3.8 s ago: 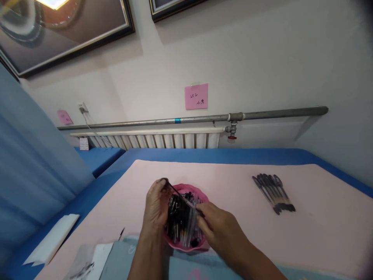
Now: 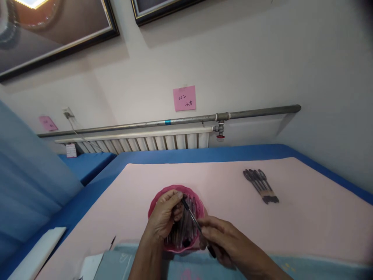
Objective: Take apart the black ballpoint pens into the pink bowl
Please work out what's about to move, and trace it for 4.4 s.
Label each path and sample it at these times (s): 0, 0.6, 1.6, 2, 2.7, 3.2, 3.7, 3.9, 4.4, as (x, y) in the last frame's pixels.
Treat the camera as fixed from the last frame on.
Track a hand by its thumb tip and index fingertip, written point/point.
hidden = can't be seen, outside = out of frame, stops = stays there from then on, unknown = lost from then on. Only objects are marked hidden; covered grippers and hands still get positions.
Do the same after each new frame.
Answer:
black ballpoint pen with clear barrel: (196, 223) (198, 227) (198, 234) (199, 235) (203, 227) (200, 231) (203, 227) (207, 220) (220, 206)
black pen cap: (212, 250) (214, 256) (211, 265) (215, 269) (217, 257) (212, 258) (215, 254) (214, 247) (205, 221)
right hand: (201, 229)/(200, 235) (201, 231)/(205, 237) (198, 237)/(202, 235) (201, 244)/(203, 234) (203, 230)/(204, 227) (199, 233)/(198, 231) (202, 228)/(201, 227) (204, 221)/(207, 224) (213, 205)/(217, 213)

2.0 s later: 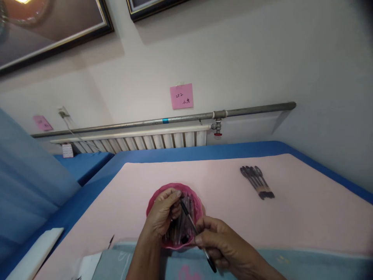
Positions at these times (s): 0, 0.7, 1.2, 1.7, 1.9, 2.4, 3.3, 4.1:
black ballpoint pen with clear barrel: (196, 232) (200, 224) (197, 227) (200, 223) (203, 217) (216, 203) stops
black pen grip tip: (184, 208) (189, 203) (184, 198) hidden hidden hidden hidden hidden
black pen cap: (212, 264) (213, 252) (209, 254) (211, 249) (210, 243) (201, 218) stops
left hand: (182, 190)/(175, 199) (171, 194)/(171, 194) (188, 196)/(181, 203) (170, 191)/(170, 191) (178, 193)/(179, 199) (207, 218)/(203, 222) (209, 217)/(201, 222) (211, 221)/(204, 225)
right hand: (198, 240)/(200, 231) (200, 227)/(201, 224) (196, 229)/(195, 228) (199, 225)/(198, 224) (202, 218)/(204, 220) (210, 202)/(214, 210) stops

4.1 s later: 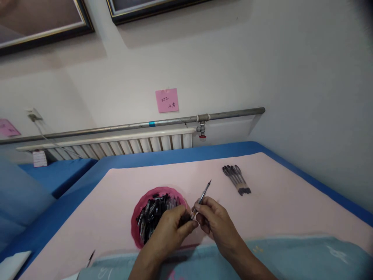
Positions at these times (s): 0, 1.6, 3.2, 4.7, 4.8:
black ballpoint pen with clear barrel: (200, 201) (184, 223) (192, 214) hidden hidden
left hand: (196, 221)/(189, 225) (179, 202)/(179, 206) outside outside outside
right hand: (195, 203)/(198, 208) (184, 229)/(186, 229) (189, 221)/(188, 221) unknown

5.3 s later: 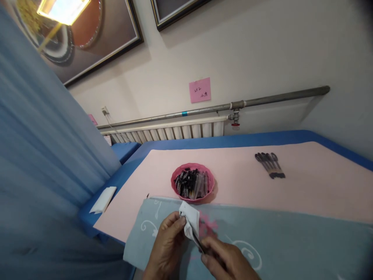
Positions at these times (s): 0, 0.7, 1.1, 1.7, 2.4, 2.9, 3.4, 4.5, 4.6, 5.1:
black ballpoint pen with clear barrel: (198, 243) (201, 235) (200, 234) (211, 247) (204, 233) (209, 230) (216, 228) (216, 226) (221, 225) (214, 220)
thin black ink refill: (196, 240) (199, 232) (198, 232) (185, 222) (177, 217) (188, 225) (192, 226) (194, 228) (199, 223) (196, 217)
white ink-stained tissue: (190, 219) (189, 214) (189, 213) (168, 201) (156, 198) (170, 202) (172, 203) (151, 194) (157, 199) (199, 231)
left hand: (187, 217)/(186, 218) (186, 213)/(186, 214) (186, 212)/(186, 214) (167, 200)/(166, 203) (156, 198)/(155, 200) (168, 202)/(168, 203) (170, 204)/(170, 204) (157, 196)/(155, 200) (158, 198)/(157, 202) (192, 222)/(197, 219)

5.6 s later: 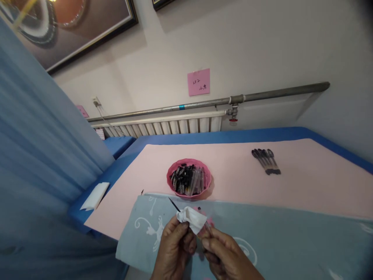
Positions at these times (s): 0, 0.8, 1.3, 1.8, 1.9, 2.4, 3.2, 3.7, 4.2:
black ballpoint pen with clear barrel: (208, 222) (205, 227) (208, 229) (211, 231) (211, 232) (205, 232) (208, 245) (207, 237) (200, 252)
thin black ink refill: (188, 218) (189, 221) (192, 232) (195, 232) (195, 232) (198, 237) (193, 232) stops
white ink-stained tissue: (192, 219) (189, 211) (173, 200) (181, 209) (179, 208) (191, 213) (178, 205) (175, 202) (173, 202)
left hand: (190, 222)/(190, 219) (188, 214)/(187, 217) (171, 204)/(168, 207) (177, 209)/(175, 212) (176, 208)/(176, 212) (193, 218)/(191, 224) (176, 205)/(173, 214) (172, 202)/(171, 212) (171, 203)/(169, 212)

